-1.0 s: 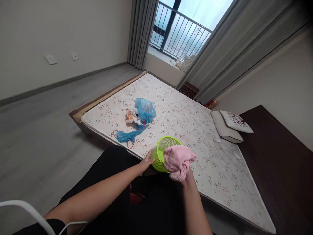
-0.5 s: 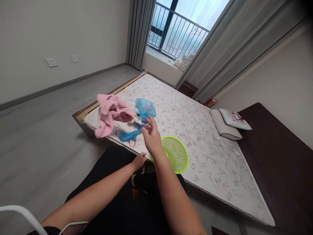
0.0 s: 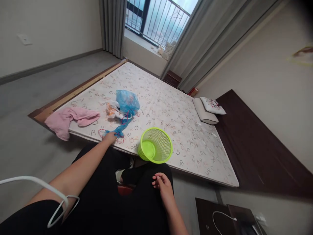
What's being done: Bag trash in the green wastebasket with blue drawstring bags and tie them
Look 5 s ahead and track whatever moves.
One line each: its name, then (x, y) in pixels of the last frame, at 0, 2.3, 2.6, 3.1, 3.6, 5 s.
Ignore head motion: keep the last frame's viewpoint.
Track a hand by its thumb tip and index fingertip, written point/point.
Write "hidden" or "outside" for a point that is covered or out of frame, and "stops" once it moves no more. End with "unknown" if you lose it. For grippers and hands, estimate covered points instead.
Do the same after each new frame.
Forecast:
blue drawstring bag: (119, 130) (147, 220) (154, 211) outside outside hidden
right hand: (156, 174)/(155, 176) (170, 169)/(167, 168) (179, 170)/(178, 167) (173, 186)/(172, 180) (188, 181)/(186, 178) (175, 203)/(173, 200)

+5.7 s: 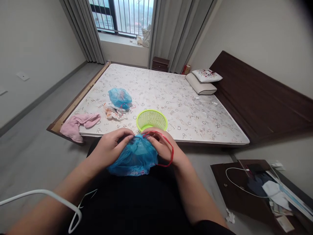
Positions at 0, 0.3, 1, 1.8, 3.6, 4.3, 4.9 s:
blue drawstring bag: (134, 157) (132, 158) (129, 151) (136, 149) (135, 140) (136, 147) (134, 148)
left hand: (132, 136)/(134, 137) (133, 138)/(135, 138) (117, 128)/(120, 127) (116, 137)/(119, 134) (100, 128)/(98, 122) unknown
right hand: (146, 137)/(141, 134) (142, 143)/(138, 140) (162, 126)/(163, 124) (174, 124)/(176, 122) (178, 123)/(182, 118) (141, 140)/(141, 133) (152, 138)/(156, 141)

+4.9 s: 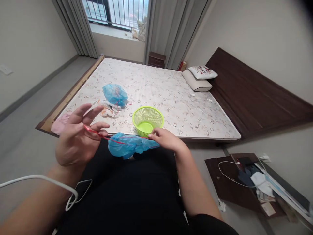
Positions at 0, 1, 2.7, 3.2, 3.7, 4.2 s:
blue drawstring bag: (130, 145) (138, 136) (154, 115) (161, 109) (137, 112) (162, 101)
left hand: (87, 124)/(91, 105) (137, 112)/(134, 109) (159, 110)/(160, 92) (170, 102)/(174, 80) (137, 96)/(139, 86) (158, 80)/(162, 71)
right hand: (148, 134)/(153, 138) (195, 108)/(194, 115) (177, 128)/(179, 125) (165, 113)/(164, 109) (148, 114)/(146, 114) (189, 107)/(191, 100)

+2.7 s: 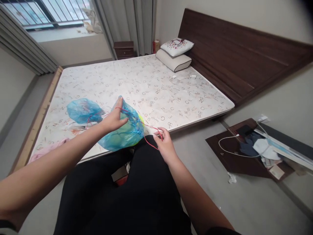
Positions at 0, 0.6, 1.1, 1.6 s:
blue drawstring bag: (122, 129) (125, 122) (92, 140) (107, 122)
left hand: (128, 119)/(121, 97) (128, 112)/(121, 82) (81, 121)/(82, 104) (88, 94)/(87, 80)
right hand: (153, 135)/(157, 128) (133, 122)/(133, 117) (109, 135)/(106, 135) (151, 112)/(149, 102)

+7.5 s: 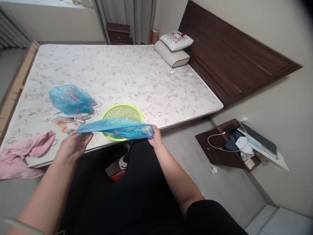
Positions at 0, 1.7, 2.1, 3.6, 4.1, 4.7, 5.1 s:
green wastebasket: (123, 121) (119, 135) (119, 135) (116, 129) (118, 124) (121, 131) (108, 128)
blue drawstring bag: (117, 129) (119, 134) (119, 134) (116, 128) (118, 123) (121, 131) (109, 128)
left hand: (88, 131)/(84, 128) (108, 122)/(108, 122) (101, 128)/(102, 128) (128, 134)/(128, 133) (132, 126)/(130, 123) (125, 128)/(128, 125) (85, 138)/(86, 135)
right hand: (151, 125)/(151, 126) (131, 115)/(132, 117) (142, 118)/(140, 118) (146, 123)/(144, 122) (146, 122)/(143, 125) stops

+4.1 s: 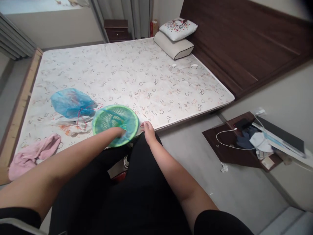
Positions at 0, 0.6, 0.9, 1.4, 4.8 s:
green wastebasket: (116, 125) (119, 134) (107, 130) stops
blue drawstring bag: (116, 125) (119, 133) (107, 130) stops
crumpled stained tissues: (72, 126) (72, 126) (72, 126) (72, 126) (121, 127)
left hand: (131, 126)/(129, 124) (123, 130)/(127, 127) (84, 142)/(85, 139) (95, 143)/(91, 140) (96, 145)/(99, 146)
right hand: (144, 123)/(142, 125) (145, 122)/(143, 125) (144, 123)/(142, 125) (128, 130)/(129, 129) (104, 130)/(106, 129)

